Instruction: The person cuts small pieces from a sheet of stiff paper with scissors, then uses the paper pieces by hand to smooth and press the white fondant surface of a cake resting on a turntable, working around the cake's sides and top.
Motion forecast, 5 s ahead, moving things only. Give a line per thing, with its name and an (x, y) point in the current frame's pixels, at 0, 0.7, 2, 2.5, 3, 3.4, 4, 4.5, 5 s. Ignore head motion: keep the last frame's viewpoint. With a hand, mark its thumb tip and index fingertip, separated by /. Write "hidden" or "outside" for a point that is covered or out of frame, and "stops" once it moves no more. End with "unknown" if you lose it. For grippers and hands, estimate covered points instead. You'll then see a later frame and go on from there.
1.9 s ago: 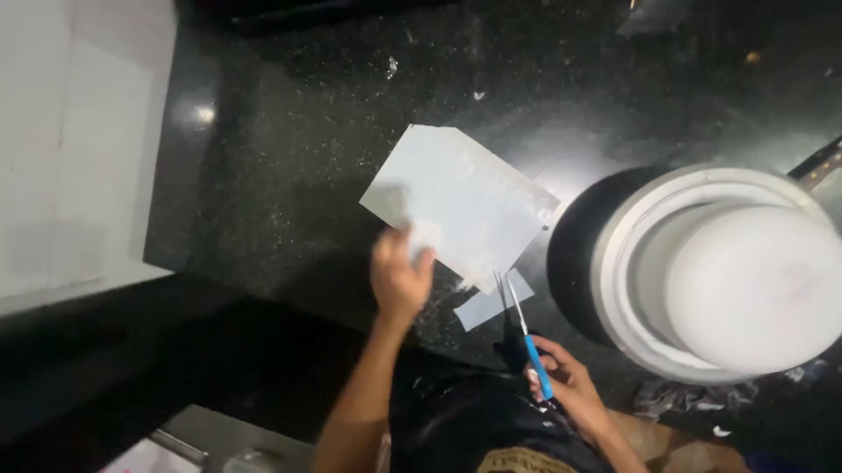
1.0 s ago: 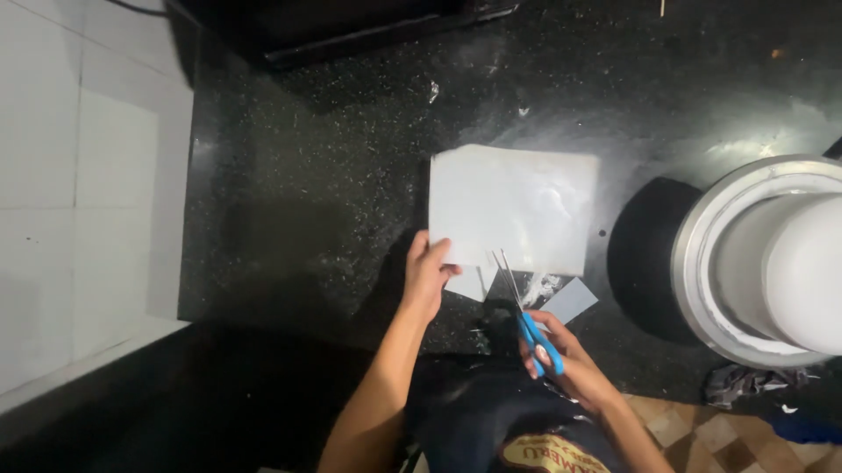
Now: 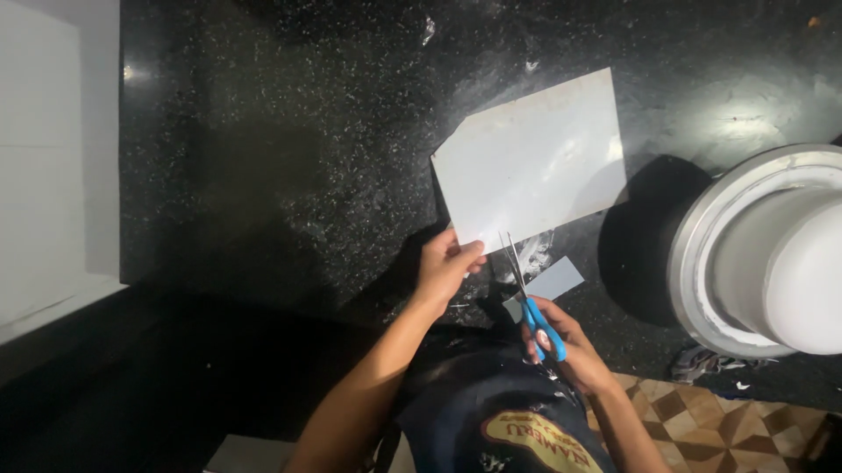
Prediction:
large white paper sheet: (531, 160) (480, 94) (474, 136) (473, 140) (480, 154) (464, 144) (488, 155) (484, 156) (491, 164)
blue-handled scissors: (528, 301) (557, 297) (517, 262) (521, 263) (523, 259) (553, 248) (549, 254) (551, 255) (555, 236)
left hand: (481, 246)/(480, 236) (459, 156)/(443, 148) (464, 228)/(456, 204) (464, 231)/(456, 203) (476, 239)/(473, 226) (466, 201)/(466, 199) (528, 212)/(520, 207) (527, 212)/(524, 213) (530, 223)/(530, 228)
right hand: (535, 335)/(520, 300) (569, 330)/(549, 301) (523, 290)/(511, 266) (524, 295)/(518, 270) (527, 290)/(519, 266) (563, 274)/(547, 257) (544, 282)/(543, 259) (542, 279)/(542, 262) (544, 258)/(543, 245)

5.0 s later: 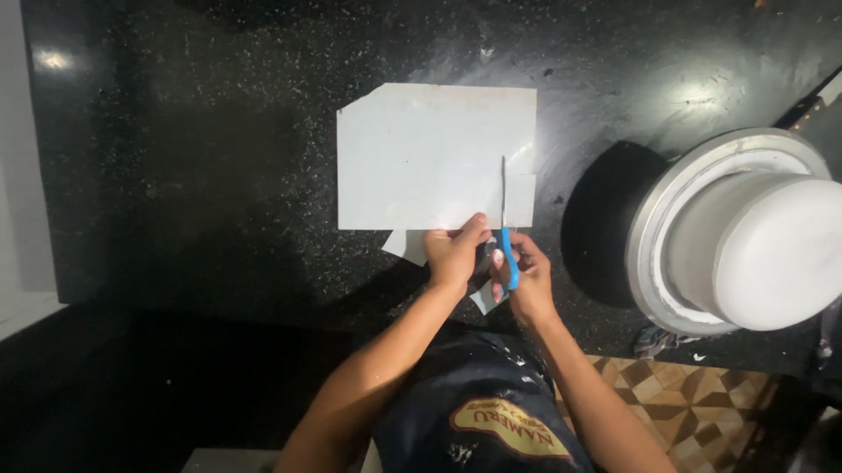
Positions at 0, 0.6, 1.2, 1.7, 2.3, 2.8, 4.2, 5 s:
large white paper sheet: (437, 158) outside stops
blue-handled scissors: (505, 229) (545, 275) (613, 268) stops
small white rectangular paper piece: hidden (489, 204) (450, 280) (638, 387) (742, 448) (735, 321) (743, 327) (722, 313)
dark crumpled cloth: (664, 342) (664, 342) (664, 342) (675, 370) (667, 405) (720, 366) (684, 348) (689, 283)
left hand: (481, 216)/(481, 222) (486, 230)/(485, 194) (443, 321)/(450, 258) (640, 383)/(634, 377) (747, 454)/(727, 459) (724, 351)/(753, 325) (717, 359)/(746, 326) (705, 348)/(730, 339)
right hand: (494, 251)/(494, 238) (537, 300)/(555, 279) (661, 332)/(712, 318) (728, 396)/(712, 370) (722, 437)/(703, 426) (774, 385)/(809, 373) (762, 377)/(765, 352) (668, 375)/(669, 367)

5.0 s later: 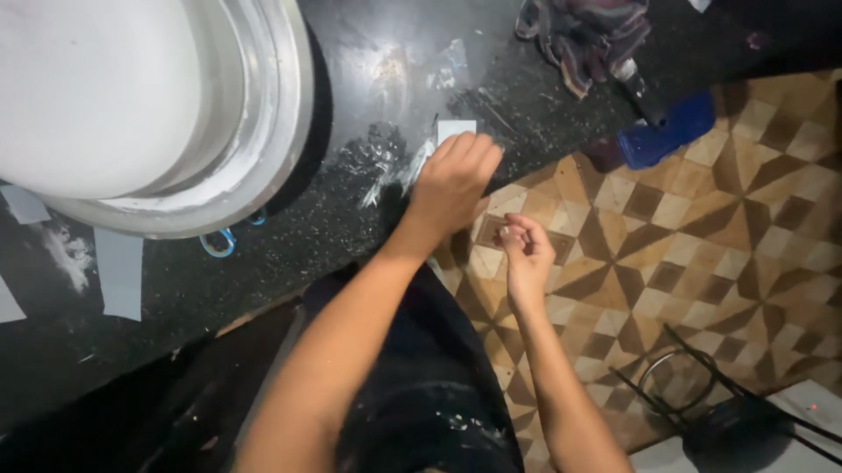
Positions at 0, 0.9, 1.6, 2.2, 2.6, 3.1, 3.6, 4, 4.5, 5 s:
small white rectangular paper piece: (457, 137) (489, 227) (411, 188) (297, 132) (79, 8) (80, 47) (83, 67) (87, 77) (88, 91) (97, 105)
white cake on a metal turntable: (105, 85) (105, 85) (105, 85) (105, 85) (105, 85) (62, 79) (56, 73) (46, 72) stops
left hand: (477, 194)/(488, 163) (469, 243)/(473, 233) (64, 203)/(92, 182) (273, 324)/(289, 297) (235, 304)/(243, 275) (233, 294)/(239, 265) (235, 292)/(235, 261) (234, 292)/(233, 260) (232, 289)/(232, 261) (229, 285)/(229, 257)
right hand: (506, 231)/(508, 218) (479, 252)/(496, 211) (439, 356)/(425, 352) (318, 129)/(317, 118) (137, 23)/outside (150, 71)/(93, 44) (152, 88)/(103, 69) (157, 98)/(105, 73) (162, 125)/(103, 88) (163, 143)/(101, 104)

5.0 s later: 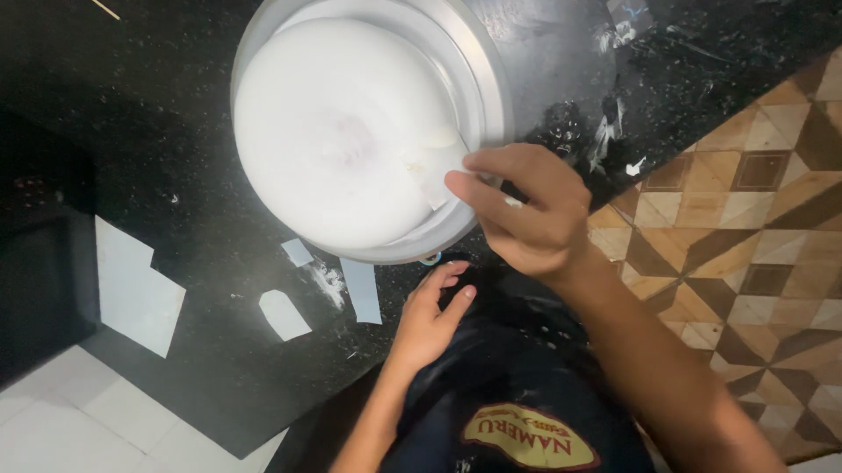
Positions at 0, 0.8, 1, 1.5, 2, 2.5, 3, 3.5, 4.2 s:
small white rectangular paper piece: (438, 171) (430, 183) (431, 181) (434, 186) (545, 180) (496, 125) (454, 138) (455, 145) (461, 154)
white cake on a metal turntable: (351, 130) (346, 126) (343, 122) (341, 119) (345, 102) (362, 139) (346, 132) (348, 129) (345, 121)
left hand: (472, 291)/(463, 264) (464, 284)/(456, 257) (451, 284)/(446, 254) (334, 265)/(323, 220) (247, 168)/(269, 157) (522, 325)/(518, 289) (473, 301)/(469, 271) (452, 293)/(446, 267) (426, 283)/(423, 258)
right hand: (473, 191)/(453, 173) (466, 216)/(449, 195) (463, 211)/(448, 198) (463, 210)/(448, 197) (561, 188)/(566, 175) (532, 134)/(523, 115) (486, 146)/(478, 136) (483, 155)/(477, 146) (486, 169)/(480, 155)

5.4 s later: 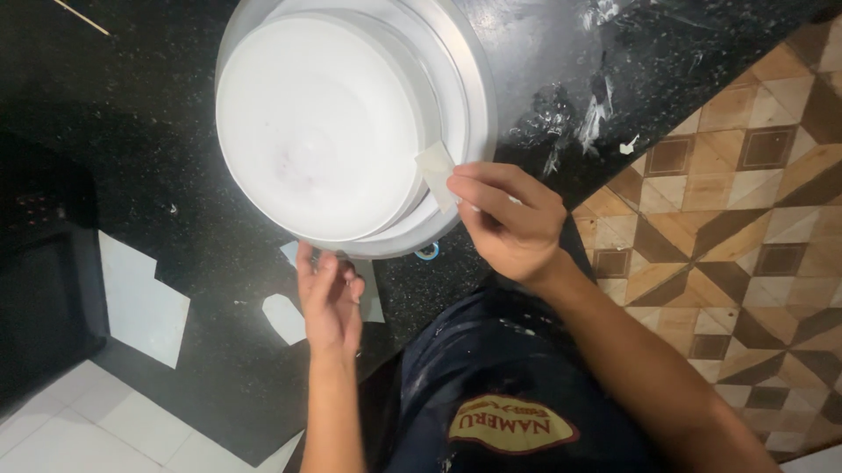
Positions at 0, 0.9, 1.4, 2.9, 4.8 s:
small white rectangular paper piece: (439, 175) (441, 179) (440, 184) (430, 190) hidden
white cake on a metal turntable: (330, 125) (332, 120) (330, 121) (323, 122) (257, 66)
left hand: (333, 258)/(317, 233) (344, 260)/(340, 241) (317, 259)/(321, 245) (401, 284)/(418, 259) unknown
right hand: (465, 192)/(455, 179) (465, 195)/(457, 182) (464, 199)/(456, 188) (453, 206)/(446, 195) outside

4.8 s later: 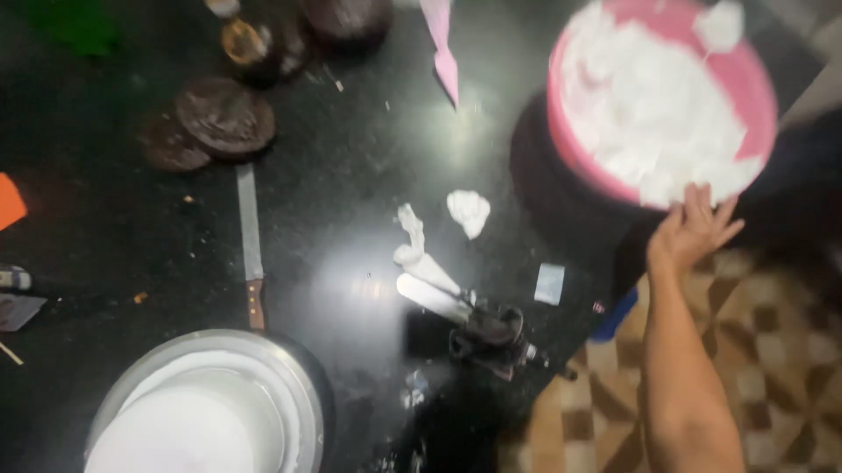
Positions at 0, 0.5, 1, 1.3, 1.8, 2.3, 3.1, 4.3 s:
small white rectangular paper piece: hidden (546, 351) (551, 354) (528, 408) outside outside outside outside
white cake on a metal turntable: (197, 434) (205, 440) outside outside outside outside outside outside
right hand: (685, 218)/(696, 197) (559, 379)/(548, 354) (539, 411)/(536, 396) (540, 416)/(535, 406) outside outside outside outside

